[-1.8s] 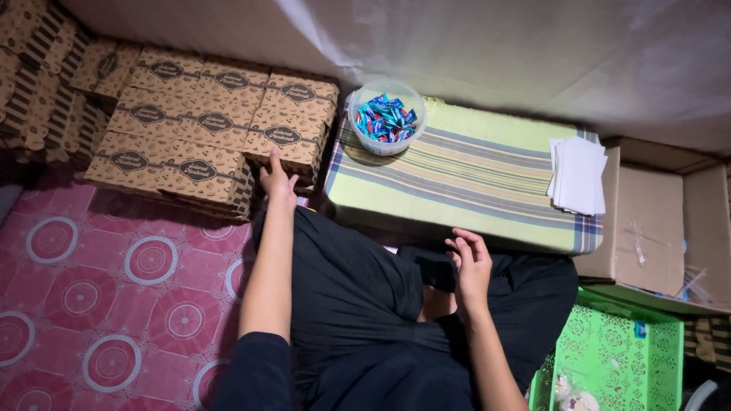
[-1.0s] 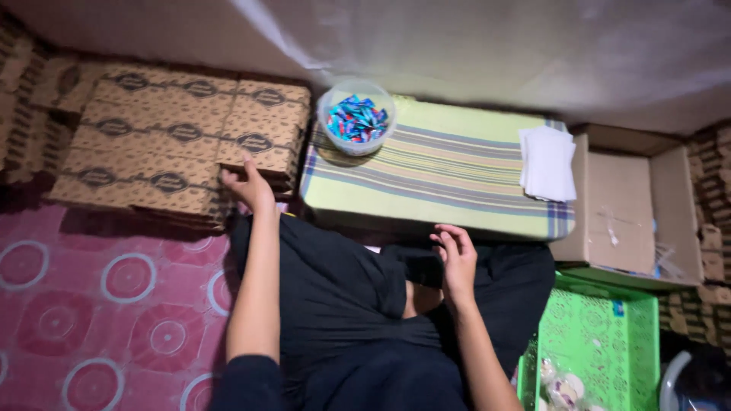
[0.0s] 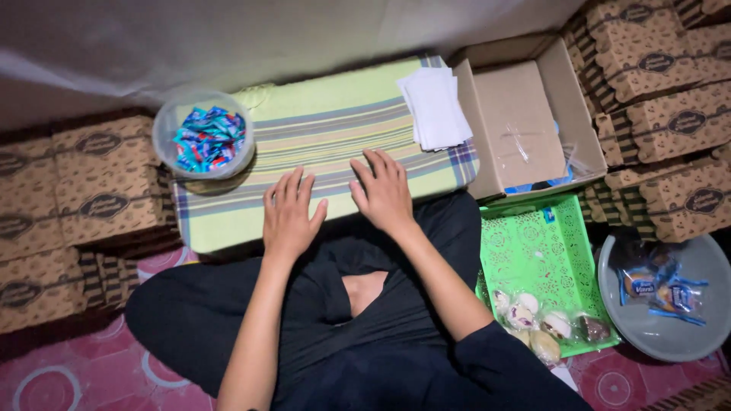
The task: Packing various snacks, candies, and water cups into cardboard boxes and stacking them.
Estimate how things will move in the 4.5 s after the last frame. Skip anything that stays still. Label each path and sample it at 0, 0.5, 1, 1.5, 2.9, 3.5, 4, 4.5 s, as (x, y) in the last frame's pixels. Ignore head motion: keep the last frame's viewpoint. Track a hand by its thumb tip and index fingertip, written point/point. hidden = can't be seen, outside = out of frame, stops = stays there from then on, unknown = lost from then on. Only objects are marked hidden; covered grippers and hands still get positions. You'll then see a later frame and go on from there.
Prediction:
patterned cardboard snack box: hidden hidden hidden (721, 9) (691, 6) (345, 167) (330, 175) (326, 182)
left hand: (326, 203)/(312, 178) (326, 203)/(312, 176) (326, 197)/(314, 169) (323, 198)/(306, 171) (327, 205)/(311, 176) (313, 217)/(293, 188) (304, 196)/(276, 171) (296, 187)/(267, 163)
right hand: (350, 183)/(352, 163) (391, 179)/(386, 174) (623, 70)/(619, 78) (706, 19)/outside (666, 76)/(689, 53) (353, 225)/(353, 215) (376, 202)/(381, 184) (366, 210)/(366, 186)

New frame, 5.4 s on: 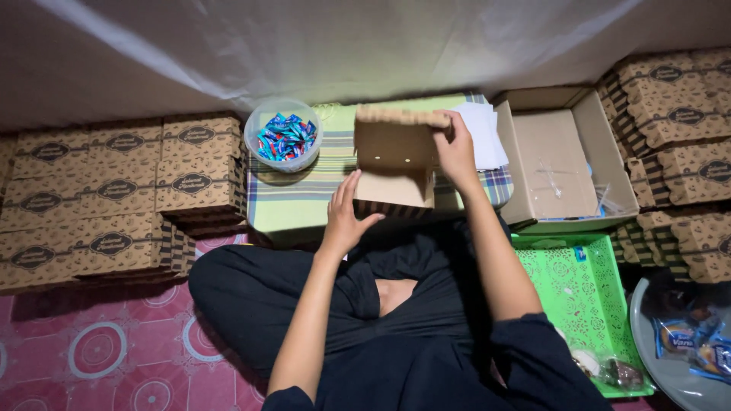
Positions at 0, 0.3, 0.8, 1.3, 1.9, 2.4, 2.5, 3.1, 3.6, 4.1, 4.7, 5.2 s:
blue wrapped candy: hidden hidden hidden hidden hidden hidden hidden (292, 125) (331, 149) (278, 136) hidden hidden
left hand: (383, 218)/(359, 169) (389, 218)/(361, 173) (387, 198)/(358, 152) (335, 174)/(335, 164) (292, 143)/(289, 140) (290, 139)/(287, 131) (302, 134)/(295, 127) (297, 131)/(294, 128) (322, 154)/(328, 144) (279, 144)/(278, 136) (289, 139)/(287, 131) (359, 166)/(361, 160)
right hand: (433, 130)/(434, 113) (424, 128)/(428, 126) (411, 143)/(442, 115) (425, 147)/(439, 122) (476, 179)/(485, 164) (464, 187)/(469, 174) (463, 190)/(467, 177) (473, 199)/(478, 187) (453, 193)/(453, 184) (492, 183)/(495, 175) (471, 171)/(476, 164) (481, 172)/(482, 169)

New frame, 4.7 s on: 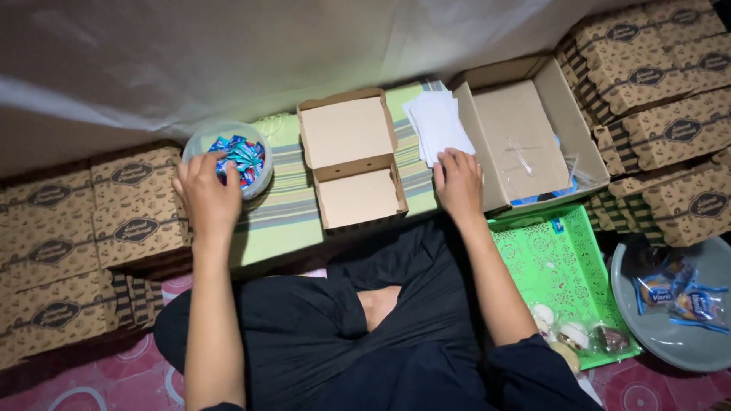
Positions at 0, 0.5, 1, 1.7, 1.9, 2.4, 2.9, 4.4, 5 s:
white paper napkin: (440, 127) (444, 129) (450, 129) (455, 156) (429, 183) (402, 191) (367, 182) (378, 171) (361, 176)
left hand: (231, 166)/(226, 158) (309, 188)/(309, 181) (323, 189)/(322, 179) (356, 191)/(354, 176) (381, 205)/(372, 159) (386, 220)/(388, 167) (352, 191)/(355, 179) (367, 188)/(367, 185) (359, 203)/(353, 200)
right hand: (434, 165)/(439, 157) (445, 166)/(446, 162) (469, 153)/(467, 148) (490, 158)/(488, 161) (457, 167)/(455, 171) (431, 168)/(430, 171) (396, 188)/(403, 156) (389, 175)/(399, 158) (388, 172)/(392, 153)

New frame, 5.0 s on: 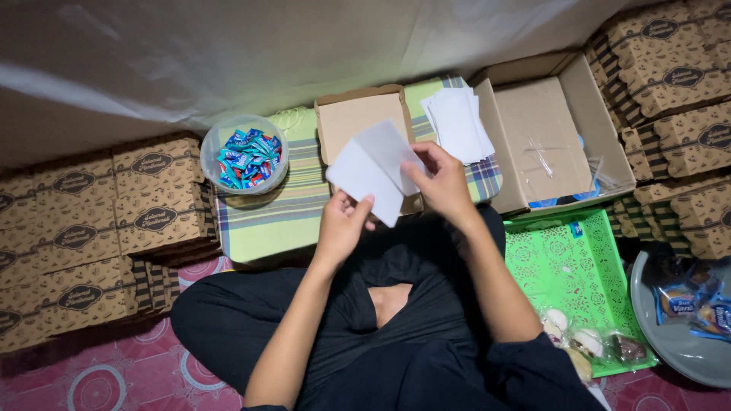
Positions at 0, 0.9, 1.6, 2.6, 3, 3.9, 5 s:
white paper napkin: (375, 171) (375, 185) (362, 182) (370, 189) (371, 192) (368, 191) (376, 193)
left hand: (372, 199)/(366, 195) (395, 226)/(376, 193) (395, 226)/(377, 208) (376, 203)/(362, 186) (375, 211)/(364, 186) (381, 212)/(365, 188) (292, 165)/(297, 157)
right hand: (402, 168)/(407, 150) (384, 159)/(375, 158) (382, 178)/(382, 177) (384, 185)/(378, 183) (391, 180)/(382, 177) (387, 202)/(378, 184) (427, 162)/(425, 161)

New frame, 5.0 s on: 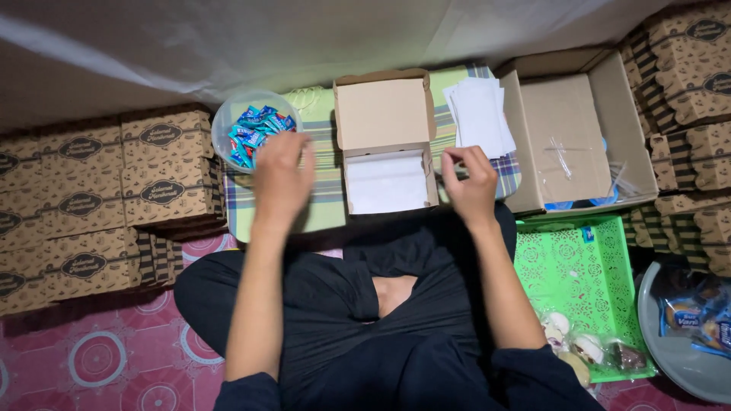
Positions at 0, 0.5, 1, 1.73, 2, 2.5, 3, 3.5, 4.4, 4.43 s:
plain cardboard sheet: (564, 139) (564, 139) (564, 139) (564, 139) (564, 142) (569, 132) (593, 130) (667, 138) outside outside
left hand: (306, 148)/(312, 140) (287, 147)/(282, 145) (278, 142)/(276, 133) (299, 211)/(302, 198) (325, 209)/(327, 202) (342, 209)/(345, 203) (345, 213)/(348, 201) (345, 214)/(350, 201) (347, 207)/(353, 196) (347, 207)/(354, 196)
right hand: (445, 155)/(443, 154) (440, 169)/(441, 168) (446, 169)/(448, 168) (597, 183)/(606, 174) (573, 180)/(602, 168) (579, 171)/(617, 153) (630, 147)/(642, 129) (698, 165)/(716, 146) outside outside

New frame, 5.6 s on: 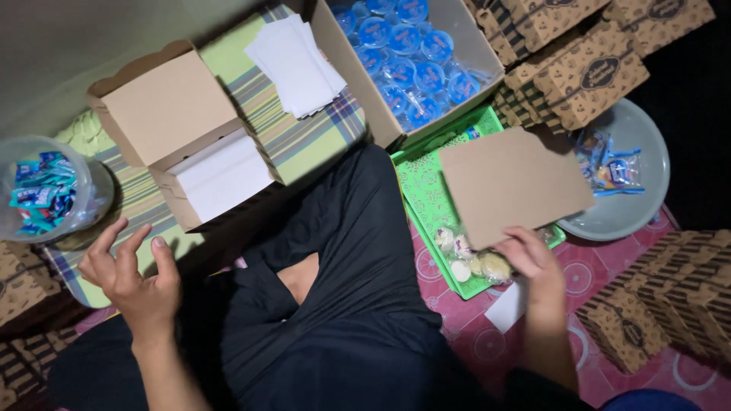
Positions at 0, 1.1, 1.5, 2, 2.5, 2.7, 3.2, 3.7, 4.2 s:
plain cardboard sheet: (514, 185) (478, 189) (534, 156) (524, 136) (543, 125) stops
water cup with blue lid: hidden hidden hidden hidden outside outside outside (338, 5) outside
left hand: (155, 241)/(151, 228) (151, 247)/(141, 232) (148, 245)/(139, 229) (148, 239)/(136, 224) (138, 240)/(127, 223) (136, 240)/(123, 227) (157, 270)/(149, 261) (167, 262)/(162, 254) (147, 261)/(139, 249)
right hand: (507, 234)/(496, 226) (468, 226)/(475, 226) (495, 207)/(502, 209) (501, 200)/(539, 189) (441, 49)/(447, 22) outside outside (346, 28)/(345, 4) outside

